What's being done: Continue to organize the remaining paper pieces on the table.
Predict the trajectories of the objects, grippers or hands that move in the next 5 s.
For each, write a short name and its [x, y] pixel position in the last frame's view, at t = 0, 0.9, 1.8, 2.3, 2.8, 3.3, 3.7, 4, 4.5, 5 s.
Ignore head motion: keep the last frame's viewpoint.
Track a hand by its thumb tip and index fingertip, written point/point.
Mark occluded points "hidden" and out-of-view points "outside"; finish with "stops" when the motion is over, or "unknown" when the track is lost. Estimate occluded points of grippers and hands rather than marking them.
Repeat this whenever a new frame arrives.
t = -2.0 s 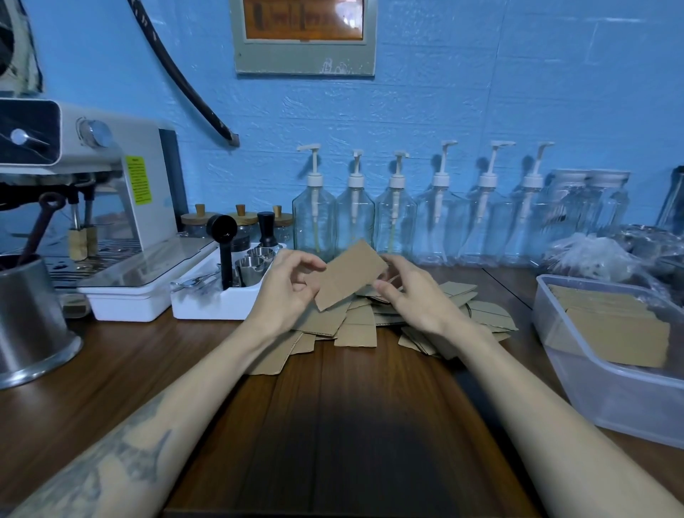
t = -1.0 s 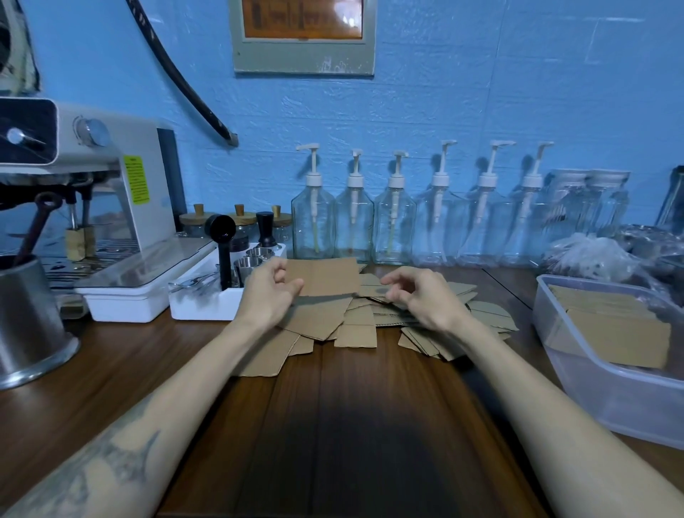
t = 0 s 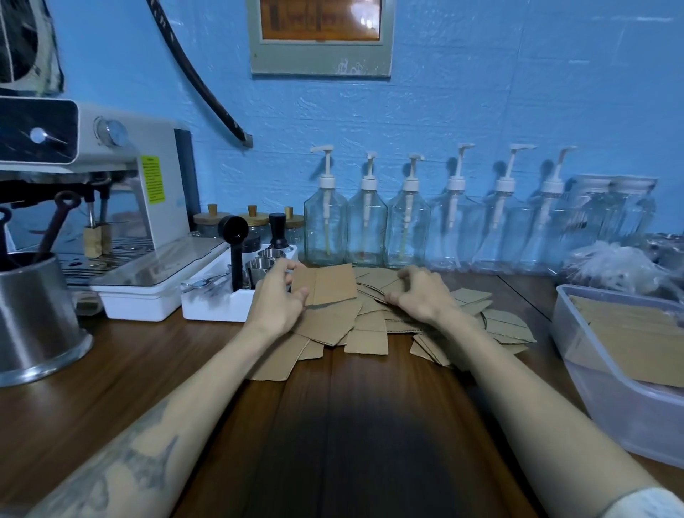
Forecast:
stack of brown cardboard sleeves: [324, 284] [334, 287] [356, 282] [354, 296] [377, 300] [375, 297] [381, 297] [382, 300] [350, 310] [376, 292]
brown cardboard sleeve: [385, 283] [401, 272] [365, 276] hidden hidden hidden hidden hidden hidden hidden
brown cardboard sleeve: [328, 320] [328, 320] [328, 320] [328, 320] [332, 333] [329, 339] [342, 318] [344, 316] [349, 313] hidden
left hand: [303, 287]/[303, 270] [312, 285]/[309, 270] [340, 291]/[344, 265] [337, 296]/[345, 277] [335, 325]/[326, 305] [339, 323]/[325, 305] [330, 305]/[336, 288] [335, 322]/[333, 274] [343, 305]/[345, 284] [307, 297]/[313, 285]
right hand: [385, 295]/[399, 274] [412, 294]/[433, 255] [367, 272]/[389, 264] [372, 294]/[368, 276] [396, 309]/[388, 283] [396, 305]/[388, 278] [399, 308]/[387, 281] [399, 309]/[377, 285] [362, 313]/[357, 288] [397, 298]/[393, 275]

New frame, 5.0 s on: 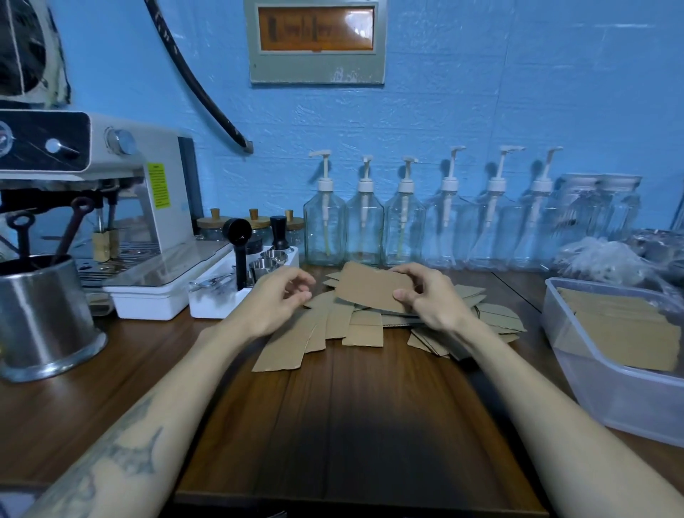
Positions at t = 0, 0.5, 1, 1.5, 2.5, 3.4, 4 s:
stack of brown cardboard sleeves: [374, 288] [371, 299] [369, 298] [385, 298] [365, 297] [373, 297] [359, 303]
brown cardboard sleeve: [285, 344] [280, 355] [295, 322] [352, 295] hidden hidden hidden
brown cardboard sleeve: [316, 329] [316, 329] [316, 329] [316, 329] [304, 331] [324, 302] [346, 305]
left hand: [309, 293]/[314, 283] [313, 340]/[309, 313] [303, 278]/[300, 279] [322, 287]/[322, 269] [320, 301]/[318, 276] [302, 268]/[308, 268] [322, 286]/[315, 278]
right hand: [394, 293]/[389, 272] [392, 301]/[385, 280] [388, 302]/[381, 281] [396, 304]/[380, 278] [384, 298]/[379, 277] [391, 298]/[384, 277] [393, 310]/[372, 280]

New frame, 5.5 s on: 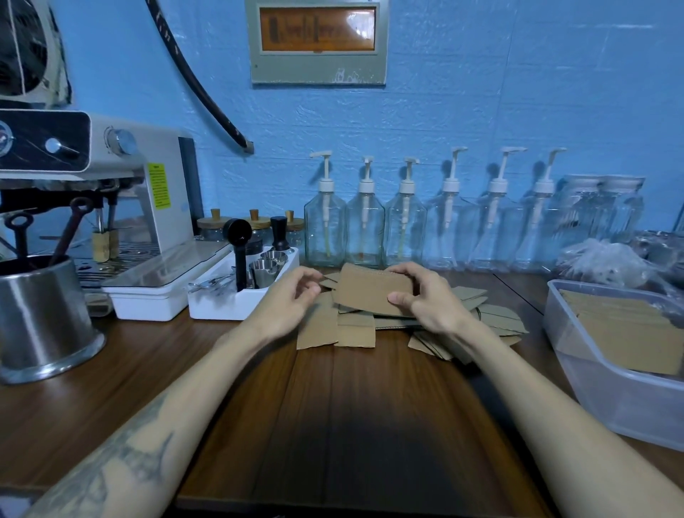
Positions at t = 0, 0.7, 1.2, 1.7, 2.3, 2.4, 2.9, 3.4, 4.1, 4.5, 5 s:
stack of brown cardboard sleeves: [373, 290] [377, 299] [384, 298] [359, 305] [358, 310] [358, 310] [376, 294] [381, 299] [386, 295] [361, 309] [352, 315]
brown cardboard sleeve: [318, 324] [326, 340] [350, 297] [353, 304] hidden hidden hidden hidden hidden hidden hidden
brown cardboard sleeve: [356, 330] [356, 330] [356, 330] [356, 330] [356, 330] [356, 330] [356, 330] [348, 324] [333, 314] [347, 314] hidden
left hand: [318, 286]/[322, 274] [330, 308]/[327, 295] [321, 284]/[325, 280] [342, 298]/[320, 279] [346, 303]/[351, 284] [346, 304]/[350, 285] [332, 301]/[324, 282] [363, 340]/[339, 302] [311, 314]/[313, 303] [337, 313]/[323, 287] [345, 315]/[349, 279]
right hand: [389, 297]/[386, 273] [393, 302]/[388, 278] [386, 304]/[378, 278] [378, 311]/[369, 284] [366, 308]/[362, 289] [367, 307]/[363, 289] [393, 293]/[389, 275] [394, 297]/[390, 280] [397, 294]/[394, 276] [385, 306]/[364, 289] [362, 318]/[353, 286]

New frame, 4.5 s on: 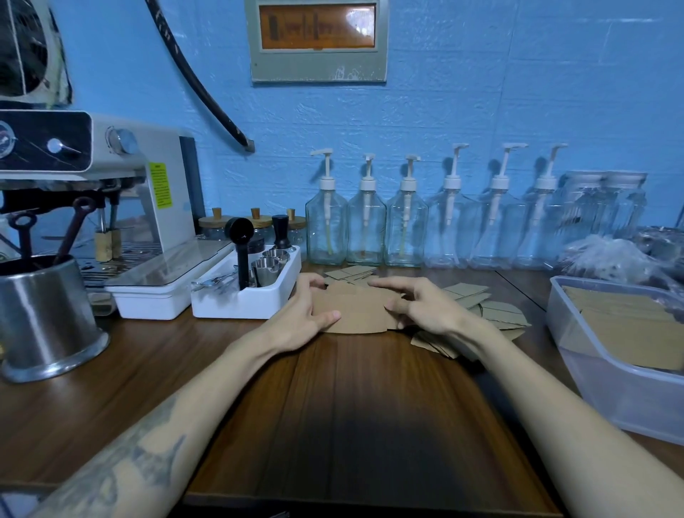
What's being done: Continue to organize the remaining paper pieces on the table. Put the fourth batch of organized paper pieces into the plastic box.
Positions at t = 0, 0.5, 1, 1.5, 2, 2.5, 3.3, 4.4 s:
stack of brown cardboard sleeves: [363, 307] [355, 312] [351, 315] [351, 315] [346, 315] [445, 260] [635, 328] [622, 330]
left hand: [340, 311]/[325, 285] [347, 312]/[351, 276] [345, 320]/[348, 291] [345, 319]/[349, 292] [342, 321]/[333, 292] [391, 310]/[382, 281] [603, 320]/[575, 298] [565, 299]/[551, 281]
right hand: [387, 303]/[366, 286] [365, 315]/[355, 284] [364, 316]/[354, 292] [362, 317]/[352, 292] [347, 309]/[346, 292] [457, 256]/[457, 243] [660, 339]/[656, 325] [626, 343]/[618, 306]

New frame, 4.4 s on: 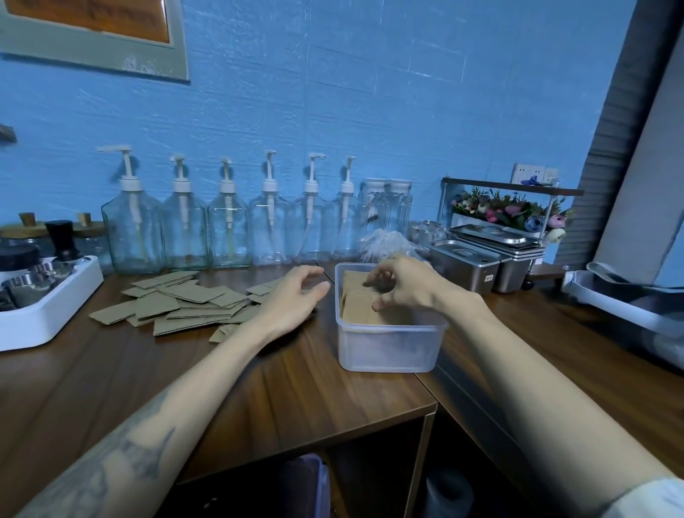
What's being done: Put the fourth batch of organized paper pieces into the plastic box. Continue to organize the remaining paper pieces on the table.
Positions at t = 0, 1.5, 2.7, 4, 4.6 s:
stack of brown cardboard sleeves: [370, 299] [384, 310] stops
small stack of brown cardboard sleeves: hidden [205, 295] [228, 282] [224, 282] [198, 293]
brown cardboard sleeve: hidden hidden [160, 299] [145, 316] [121, 297]
left hand: [327, 280]/[323, 267] [190, 302]/[190, 288] [161, 312]/[151, 292] [131, 349]/[136, 303] [117, 279]/[97, 259]
right hand: [370, 308]/[369, 281] [196, 295]/[217, 285] [250, 284]/[249, 269] [243, 288]/[244, 269] [232, 294]/[225, 271]

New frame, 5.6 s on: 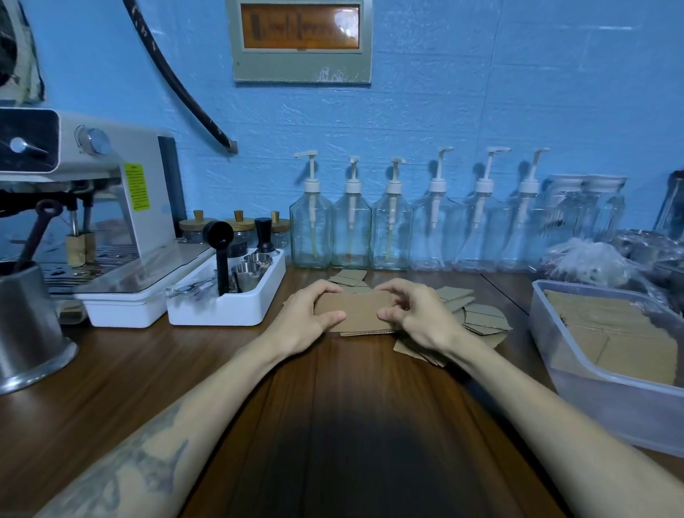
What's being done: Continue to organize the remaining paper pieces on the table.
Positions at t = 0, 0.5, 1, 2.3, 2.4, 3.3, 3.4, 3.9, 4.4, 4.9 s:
small stack of brown cardboard sleeves: [355, 312] [386, 293] [384, 295] [378, 307] [365, 310] [350, 317] [349, 317] [391, 291] [427, 291] [422, 289]
brown cardboard sleeve: [309, 300] [309, 300] [324, 307] [330, 322] [333, 320] hidden hidden hidden hidden hidden
left hand: [346, 313]/[346, 293] [327, 307]/[309, 281] [314, 317]/[301, 295] [330, 311]/[336, 292] [329, 310]/[326, 282] [340, 315]/[337, 298] [340, 316]/[335, 294] [341, 316]/[334, 299] [367, 306]/[363, 292] [368, 274]/[340, 262]
right hand: [378, 312]/[371, 292] [409, 296]/[407, 276] [410, 298]/[405, 279] [400, 307]/[386, 286] [396, 309]/[380, 290] [371, 312]/[360, 293] [371, 312]/[361, 294] [420, 295]/[414, 276] [454, 296]/[446, 279] [446, 291]/[441, 274]

